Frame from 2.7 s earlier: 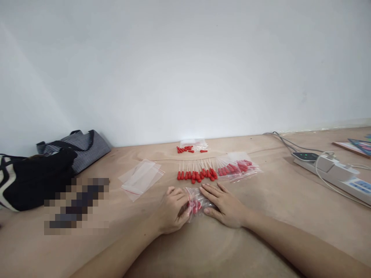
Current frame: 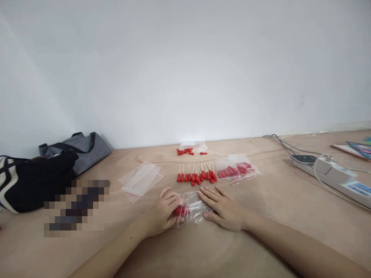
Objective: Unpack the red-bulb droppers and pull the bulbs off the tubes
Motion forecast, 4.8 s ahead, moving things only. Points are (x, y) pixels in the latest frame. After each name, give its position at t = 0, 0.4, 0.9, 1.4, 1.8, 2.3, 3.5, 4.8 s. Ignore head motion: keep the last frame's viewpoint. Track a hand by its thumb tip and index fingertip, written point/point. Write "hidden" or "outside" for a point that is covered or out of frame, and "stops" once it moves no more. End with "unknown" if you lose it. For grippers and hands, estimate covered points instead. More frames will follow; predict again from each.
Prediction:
clear zip bag: (194, 207) (193, 206) (193, 206) (193, 206) (193, 206) hidden (192, 216) (145, 176)
bunch of red-bulb droppers: (187, 211) (184, 208) (145, 188) (182, 173) (180, 174) (173, 172) (173, 177) (173, 177)
left hand: (184, 216)/(187, 208) (178, 209)/(183, 205) (142, 194)/(145, 187) (183, 174)/(184, 173) (183, 177)/(180, 178) (175, 172)/(175, 170) (182, 205)/(176, 204) (132, 175)/(130, 172)

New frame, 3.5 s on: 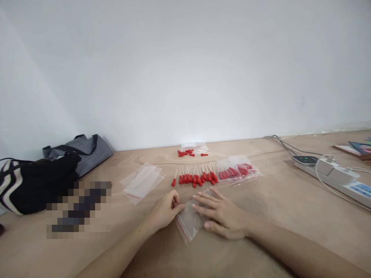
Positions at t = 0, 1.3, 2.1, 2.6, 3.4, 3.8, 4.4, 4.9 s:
clear zip bag: (193, 217) (146, 178) (143, 180) stops
clear zip bag: (228, 169) (229, 169) (237, 159) (194, 215) (187, 215) (185, 214) (182, 220) (182, 221)
left hand: (183, 206)/(177, 206) (134, 176)/(131, 174) (172, 193)/(174, 192) (177, 202)/(181, 188) (189, 219)/(193, 202) (187, 217)/(191, 203) (194, 202)/(200, 208) (193, 202)/(198, 211)
right hand: (207, 229)/(193, 208) (233, 166)/(238, 165) (238, 152)/(240, 156) (190, 204)/(195, 201) (200, 210)/(207, 211) (200, 214)/(204, 216) (204, 211)/(200, 213) (201, 209)/(199, 217)

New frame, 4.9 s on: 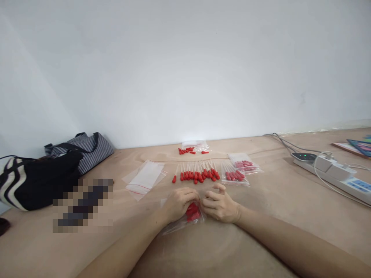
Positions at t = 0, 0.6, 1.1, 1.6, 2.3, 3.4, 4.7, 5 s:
clear zip bag: (184, 215) (182, 215) (186, 212) (189, 206) (189, 207) (191, 209) stops
bunch of red-bulb droppers: hidden hidden hidden hidden (194, 204) (201, 205) (217, 205) (228, 176)
left hand: (194, 198)/(199, 206) (193, 198)/(196, 208) (185, 229)/(186, 197) (189, 214)/(192, 194) (189, 217)/(191, 193) (190, 217)/(193, 196) (190, 217)/(193, 199) (189, 217)/(193, 199)
right hand: (202, 204)/(200, 213) (200, 206)/(199, 211) (205, 204)/(200, 205) (202, 214)/(195, 201) (196, 216)/(198, 203) (202, 214)/(201, 208) (221, 209)/(224, 210) (231, 180)/(234, 184)

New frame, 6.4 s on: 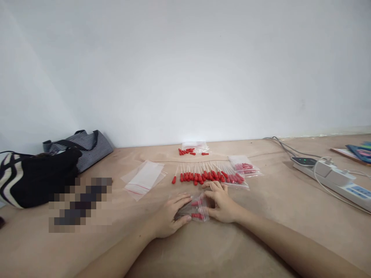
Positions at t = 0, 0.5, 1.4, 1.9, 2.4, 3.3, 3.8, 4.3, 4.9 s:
clear zip bag: (192, 209) (191, 210) (194, 211) (188, 212) (186, 214) (190, 222) (183, 218) (169, 194) (155, 172)
pair of red-bulb droppers: (195, 212) (200, 211) (210, 184) (174, 178) stops
left hand: (189, 219)/(192, 199) (190, 219)/(194, 200) (194, 196)/(196, 195) (178, 170)/(177, 175) (179, 168)/(177, 167) (192, 225)/(200, 205) (179, 218)/(177, 201) unknown
right hand: (199, 212)/(200, 204) (203, 218)/(203, 210) (214, 190)/(215, 192) (204, 214)/(209, 200) (204, 218)/(212, 208) (207, 206)/(211, 212) (236, 175)/(244, 180) (236, 173)/(244, 184) (245, 162)/(247, 167)

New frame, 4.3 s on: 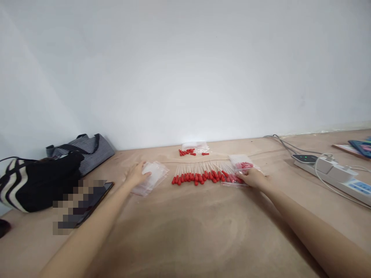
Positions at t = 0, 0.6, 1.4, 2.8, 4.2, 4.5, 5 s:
clear zip bag: (170, 195) (156, 174) stops
clear zip bag: (234, 178) (239, 171) (198, 219) (188, 209) (188, 209) (187, 210) (195, 205)
right hand: (237, 173)/(245, 183) (246, 161)/(248, 166) (209, 188)/(213, 195) (200, 207)/(211, 212) (206, 197)/(208, 203) (205, 199)/(209, 206) (214, 200)/(205, 199)

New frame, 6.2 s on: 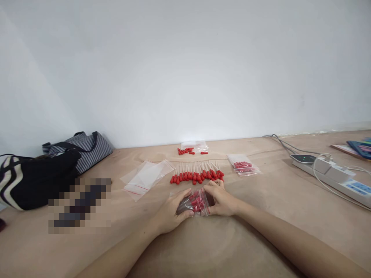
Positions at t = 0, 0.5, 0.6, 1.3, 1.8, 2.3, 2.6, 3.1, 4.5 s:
clear zip bag: (192, 204) (193, 203) (193, 203) (193, 203) (193, 202) (193, 203) (193, 203) (192, 202) (185, 199)
bunch of red-bulb droppers: (197, 201) (200, 196) (205, 191) (232, 161) (227, 172) (231, 171) stops
pair of red-bulb droppers: hidden hidden (193, 205) (193, 205) (193, 205) (193, 205) (193, 205) (198, 204) (224, 175)
left hand: (191, 213)/(192, 191) (191, 212)/(193, 193) (191, 211)/(193, 193) (190, 211)/(192, 192) (191, 211)/(192, 193) (190, 211)/(192, 194) (191, 211)/(192, 194) (191, 211)/(192, 194) (180, 202)/(176, 190)
right hand: (201, 217)/(203, 201) (202, 199)/(201, 197) (207, 193)/(207, 192) (234, 162)/(233, 161) (228, 174)/(224, 171) (229, 171)/(228, 175) (205, 196)/(204, 195) (199, 208)/(199, 201) (224, 170)/(226, 171)

